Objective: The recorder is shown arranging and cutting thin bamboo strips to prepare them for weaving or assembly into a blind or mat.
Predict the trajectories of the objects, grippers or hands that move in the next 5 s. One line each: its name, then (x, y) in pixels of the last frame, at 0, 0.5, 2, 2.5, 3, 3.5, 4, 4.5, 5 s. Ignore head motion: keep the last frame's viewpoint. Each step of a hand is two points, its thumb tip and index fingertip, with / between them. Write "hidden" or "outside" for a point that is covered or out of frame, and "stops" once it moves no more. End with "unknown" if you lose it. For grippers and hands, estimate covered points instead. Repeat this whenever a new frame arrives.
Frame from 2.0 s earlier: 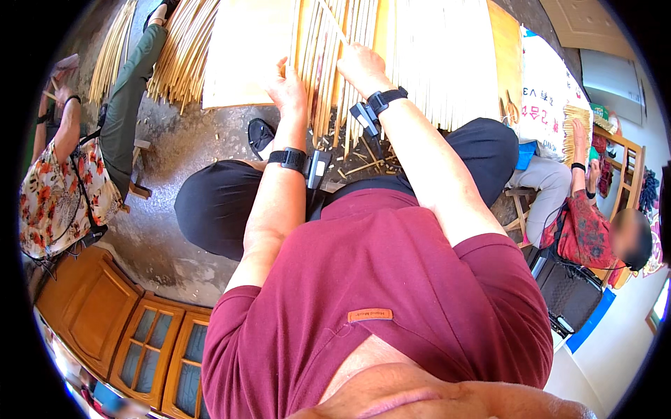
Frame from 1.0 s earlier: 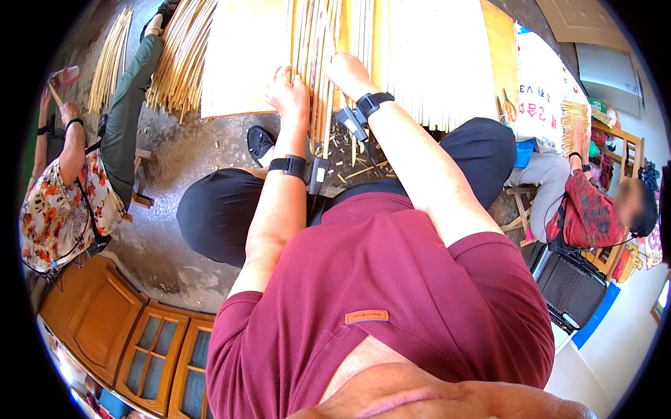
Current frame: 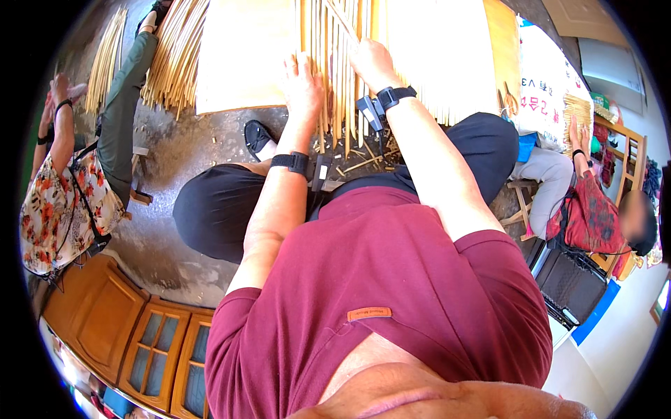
bunch of brown-streaked bamboo strips: (353, 38) (386, 57) (429, 50) (454, 55) (434, 52) (379, 60) (232, 66) (257, 60) (256, 61)
group of loose bamboo strips: (330, 58) (333, 58) (363, 57) (336, 54) (332, 50) (362, 61) stops
left hand: (319, 71)/(303, 51) (319, 70)/(311, 52) (353, 71)/(348, 69) (378, 77)/(370, 53) (332, 68)/(303, 48) (400, 88)/(397, 86) (248, 83)/(226, 76) (281, 80)/(258, 66) (343, 123)/(329, 125)
right hand: (357, 49)/(358, 48) (377, 46)/(373, 45) (430, 21)/(425, 17) (466, 27)/(461, 23) (437, 24)/(429, 20) (380, 36)/(371, 33) (381, 57)/(378, 55) (366, 54)/(368, 54) (366, 43)/(364, 55)

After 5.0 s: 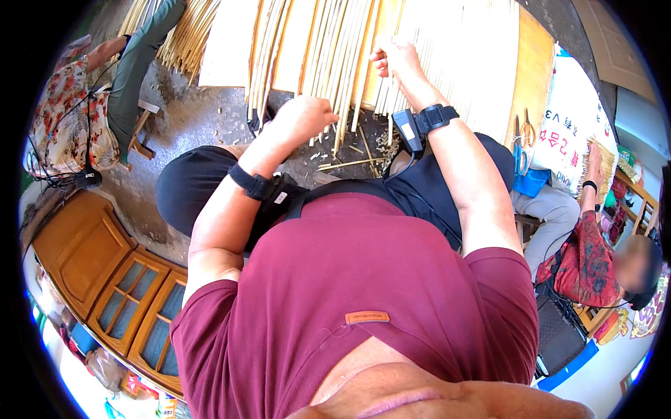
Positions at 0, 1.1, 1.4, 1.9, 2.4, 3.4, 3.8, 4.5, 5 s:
group of loose bamboo strips: (333, 58) (352, 45) (336, 33) (336, 33) (336, 33) (336, 33) (336, 33) (336, 33) (330, 31)
bundle of pale bamboo strips: hidden hidden (365, 54) (372, 54) (381, 58) (385, 56) (391, 60) (388, 55) (385, 54)
left hand: (337, 114)/(324, 114) (355, 107)/(354, 94) (366, 73)/(363, 54) (370, 55)/(358, 39) (378, 57)/(380, 52) (377, 61)/(377, 44) (371, 49)/(370, 45) (368, 53)/(357, 54) (328, 50)/(320, 50)
right hand: (378, 38)/(375, 50) (382, 52)/(380, 46) (377, 47)/(379, 35) (380, 52)/(379, 38) (385, 45)/(381, 42) (386, 41)/(381, 43) (385, 42)/(383, 45) (384, 35)/(375, 38) (379, 39)/(371, 41)

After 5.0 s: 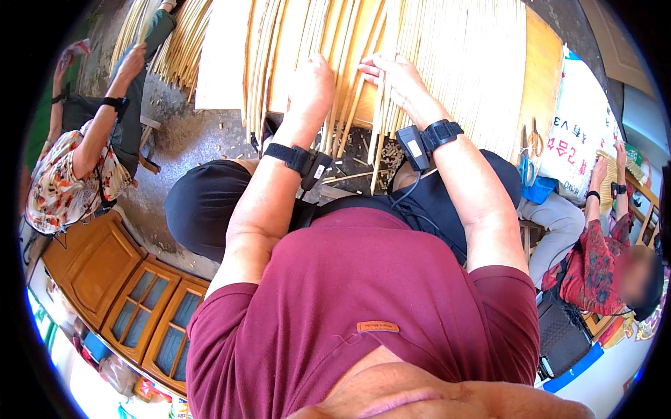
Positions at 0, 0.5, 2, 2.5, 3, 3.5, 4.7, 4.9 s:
group of loose bamboo strips: (323, 50) (312, 50) (351, 62) (351, 62) (351, 62) (349, 51) (304, 49) (300, 53)
bundle of pale bamboo strips: (385, 68) (377, 66) (383, 76) (387, 81) (442, 54) (437, 66) (377, 68) (378, 69)
left hand: (325, 66)/(316, 66) (342, 62)/(334, 65) (377, 97)/(385, 99) (392, 138)/(399, 142) (411, 132)/(400, 132) (357, 87)/(354, 60) (305, 69)/(297, 67) (303, 67)/(295, 71)
right hand: (377, 53)/(369, 54) (373, 53)/(369, 53) (377, 60)/(370, 46) (381, 90)/(374, 81) (422, 56)/(417, 56) (420, 51)/(421, 54) (362, 64)/(362, 65) (361, 65)/(361, 67)

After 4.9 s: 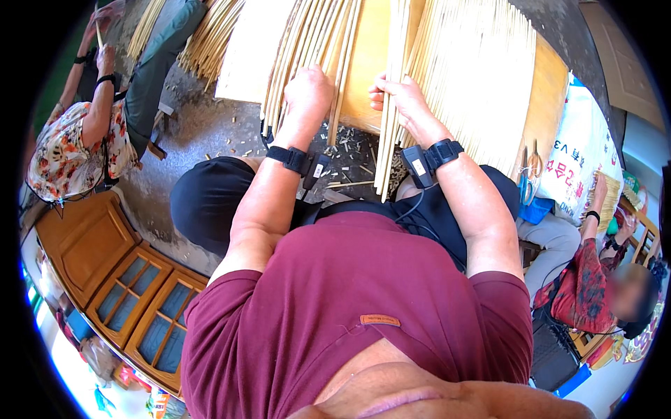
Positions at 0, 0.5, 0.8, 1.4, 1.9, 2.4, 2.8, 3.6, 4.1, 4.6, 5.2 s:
group of loose bamboo strips: (325, 58) (316, 46) (315, 47) (311, 67) (311, 67) (311, 67) (311, 67) (311, 67) (311, 67) (311, 67) (307, 57)
bundle of pale bamboo strips: (395, 82) (404, 71) (403, 74) (396, 77) (402, 81) (408, 84) (422, 88) (375, 103) (377, 107) (373, 107) (439, 93)
left hand: (324, 72)/(315, 75) (331, 67)/(325, 63) (321, 73)/(313, 68) (382, 81)/(378, 85) (402, 120)/(414, 117) (409, 128)/(417, 119) (403, 92)/(405, 78) (356, 62)/(359, 36) (362, 66)/(367, 38) (364, 55)/(364, 43) (346, 75)/(319, 47)
right hand: (380, 76)/(379, 78) (392, 70)/(389, 72) (389, 72)/(387, 77) (389, 71)/(382, 67) (402, 72)/(389, 44) (403, 74)/(390, 53) (414, 84)/(402, 67) (390, 127)/(362, 117) (388, 133)/(363, 119) (380, 128)/(364, 125) (431, 66)/(431, 75)

